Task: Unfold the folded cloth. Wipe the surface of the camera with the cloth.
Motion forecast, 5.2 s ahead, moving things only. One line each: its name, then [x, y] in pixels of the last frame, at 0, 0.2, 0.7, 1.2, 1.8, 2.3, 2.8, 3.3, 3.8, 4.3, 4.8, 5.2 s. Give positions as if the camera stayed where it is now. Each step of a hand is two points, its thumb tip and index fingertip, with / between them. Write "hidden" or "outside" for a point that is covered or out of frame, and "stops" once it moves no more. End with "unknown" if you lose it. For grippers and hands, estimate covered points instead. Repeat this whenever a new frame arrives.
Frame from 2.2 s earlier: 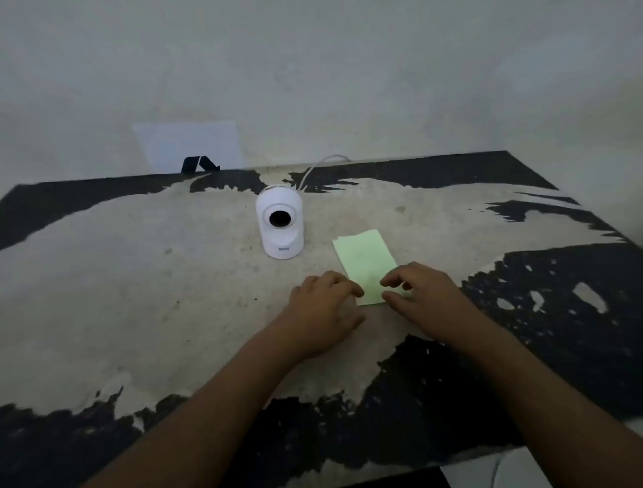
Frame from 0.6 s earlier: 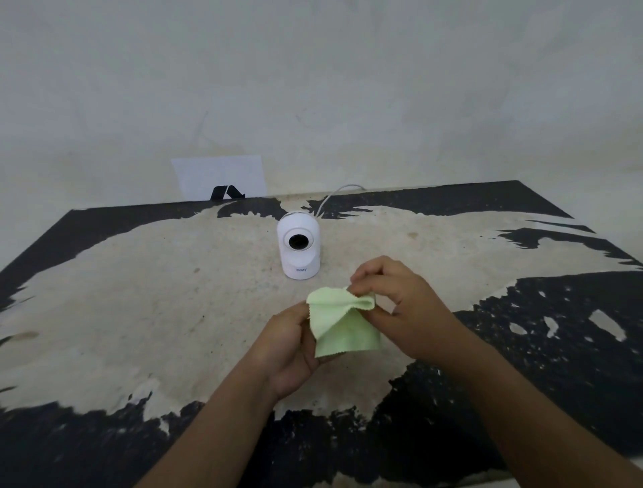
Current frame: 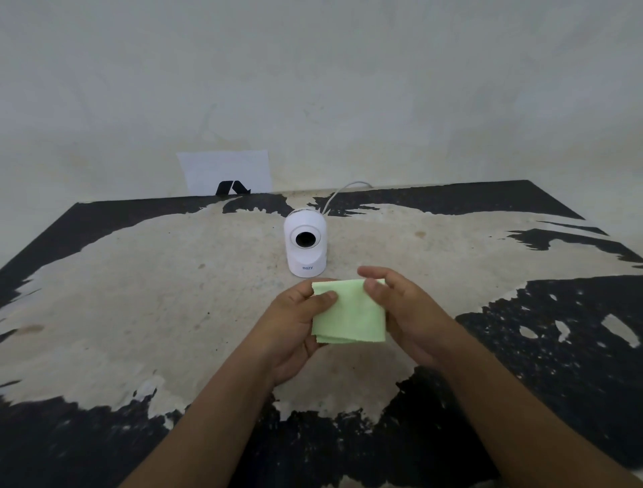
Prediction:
light green cloth: [350, 312] [347, 294] [337, 249] [321, 220] [314, 222] [320, 235] [330, 258] [316, 259] [249, 255] [283, 241] [287, 250] [289, 224]
left hand: [335, 297]/[348, 288] [314, 283]/[322, 279] [317, 271]/[286, 233] [316, 267]/[287, 232] [311, 262]/[289, 234] [309, 260]/[288, 237] [315, 268]/[288, 235] [272, 250]/[260, 226] [241, 248]/[241, 259] [288, 243]/[292, 224] [296, 250]/[297, 231] [296, 232]/[294, 210]
right hand: [360, 286]/[352, 278] [349, 279]/[355, 283] [343, 237]/[333, 232] [308, 217]/[317, 208] [293, 224]/[316, 203] [297, 233]/[321, 215] [324, 263]/[325, 268] [323, 250]/[311, 247] [323, 218]/[331, 200] [317, 219]/[316, 214] stops

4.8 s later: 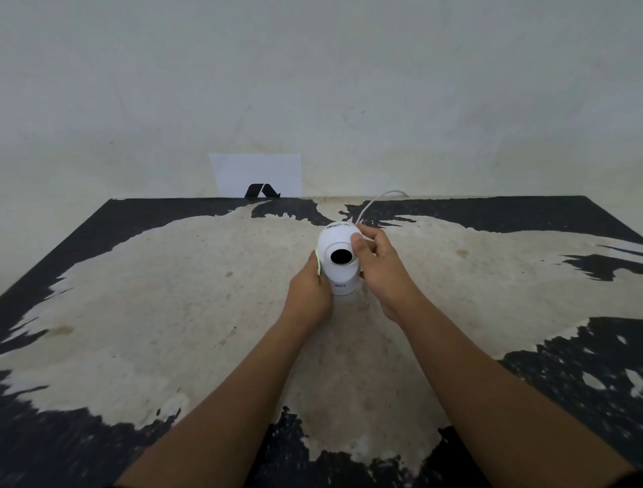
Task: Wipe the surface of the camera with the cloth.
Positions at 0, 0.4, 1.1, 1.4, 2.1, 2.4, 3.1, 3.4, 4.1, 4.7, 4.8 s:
light green cloth: [318, 264] [323, 238] [319, 263] [334, 301] [360, 200] [341, 212] [354, 229] [321, 244] [349, 246] [362, 262] [364, 265]
left hand: [330, 266]/[331, 245] [332, 248]/[330, 223] [328, 279]/[321, 260] [317, 290]/[338, 289] [296, 229]/[304, 217] [341, 292]/[312, 245] [349, 284]/[323, 248] [343, 269]/[332, 248] [345, 280]/[324, 252] [347, 282]/[322, 248] [347, 283]/[322, 247]
right hand: [354, 234]/[354, 228] [355, 233]/[355, 227] [354, 234]/[354, 227] [358, 232]/[355, 227] [373, 191]/[378, 194] [347, 216]/[348, 211] [335, 228]/[340, 220] [295, 255]/[308, 238] [326, 249]/[346, 220] [314, 204]/[323, 236] [328, 200]/[328, 232]

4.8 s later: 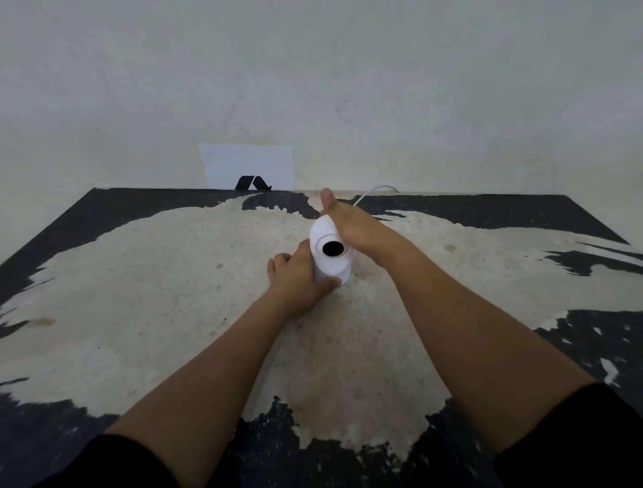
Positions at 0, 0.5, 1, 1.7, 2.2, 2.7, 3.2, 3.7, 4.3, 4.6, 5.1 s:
light green cloth: [356, 258] [365, 270] [339, 277] [326, 264] [324, 267] [358, 264] [331, 273] [352, 279] [356, 282] [343, 291] [327, 293]
left hand: [338, 275]/[313, 240] [330, 280]/[302, 242] [335, 289]/[333, 273] [312, 254]/[305, 256] [312, 257]/[303, 249] [354, 253]/[312, 250] [323, 260]/[308, 251] [344, 264]/[312, 248] [348, 267]/[309, 250] [339, 279]/[306, 248] [314, 234]/[311, 219]
right hand: [321, 192]/[320, 224] [371, 264]/[358, 250] [339, 276]/[332, 278] [346, 216]/[343, 218] [345, 218]/[344, 219] [345, 219]/[342, 219] [346, 218]/[344, 220] [347, 218]/[343, 219] [347, 219]/[344, 220] [350, 240]/[348, 218] [330, 281]/[348, 238]

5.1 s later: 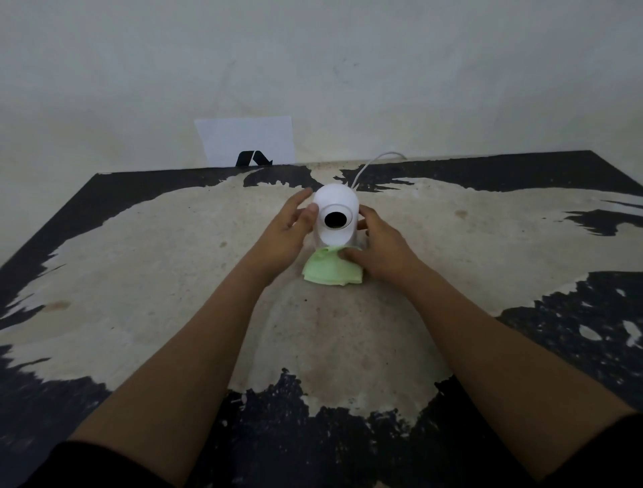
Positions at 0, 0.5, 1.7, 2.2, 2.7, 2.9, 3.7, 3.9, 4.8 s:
light green cloth: [333, 267] [309, 261] [348, 266] [334, 254] [342, 261] [343, 247] [340, 214] [350, 231] [329, 228]
left hand: [315, 206]/[312, 191] [312, 204]/[318, 198] [309, 200]/[319, 193] [311, 202]/[320, 194] [311, 209]/[313, 195] [325, 227]/[317, 202] [342, 206]/[317, 195] [355, 224]/[321, 189] [335, 222]/[317, 195]
right hand: [335, 254]/[353, 209] [315, 252]/[356, 212] [351, 252]/[356, 225] [338, 245]/[356, 234] [358, 245]/[361, 245] [352, 232]/[351, 234] [344, 187]/[339, 187] stops

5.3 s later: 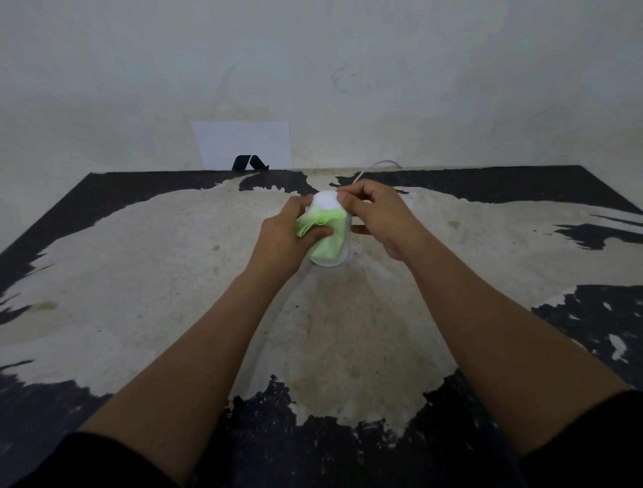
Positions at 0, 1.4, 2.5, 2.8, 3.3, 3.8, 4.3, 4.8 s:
light green cloth: [325, 231] [341, 222] [315, 194] [326, 195] [341, 197] [318, 175] [340, 183] [309, 251]
left hand: [331, 229]/[312, 202] [334, 211]/[319, 197] [320, 194]/[298, 169] [318, 194]/[303, 173] [321, 195]/[316, 178] [306, 174]/[304, 174] [328, 169]/[342, 191] [303, 216]/[325, 229]
right hand: [339, 194]/[336, 193] [350, 187]/[337, 191] [320, 158]/[305, 195] [352, 178]/[320, 208] [348, 216]/[341, 196] [345, 163]/[343, 149] [336, 195]/[341, 199] [338, 197]/[343, 198]

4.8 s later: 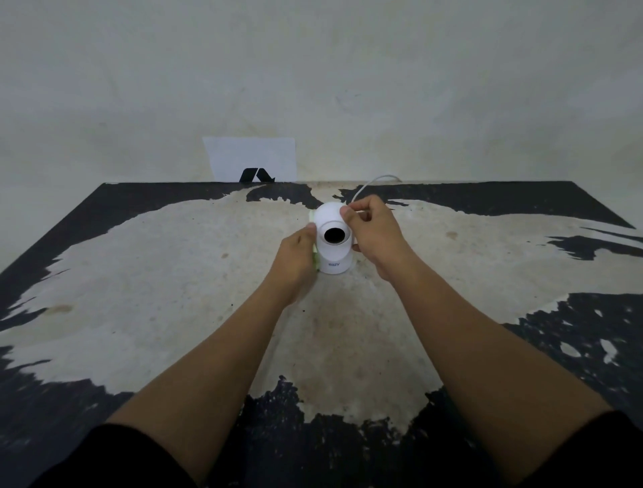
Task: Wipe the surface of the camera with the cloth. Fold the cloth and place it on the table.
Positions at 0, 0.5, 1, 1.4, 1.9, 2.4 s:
light green cloth: [315, 259] [312, 253] [383, 280] [417, 312] [442, 308] [421, 285]
left hand: [311, 225]/[331, 238] [292, 241]/[313, 240] [338, 259]/[340, 249] [402, 293]/[390, 246] [439, 309]/[439, 317] [412, 257]/[419, 257]
right hand: [343, 208]/[348, 209] [355, 200]/[352, 211] [395, 256]/[394, 264] [421, 276]/[420, 289] [448, 242]/[441, 246] [449, 235]/[434, 262]

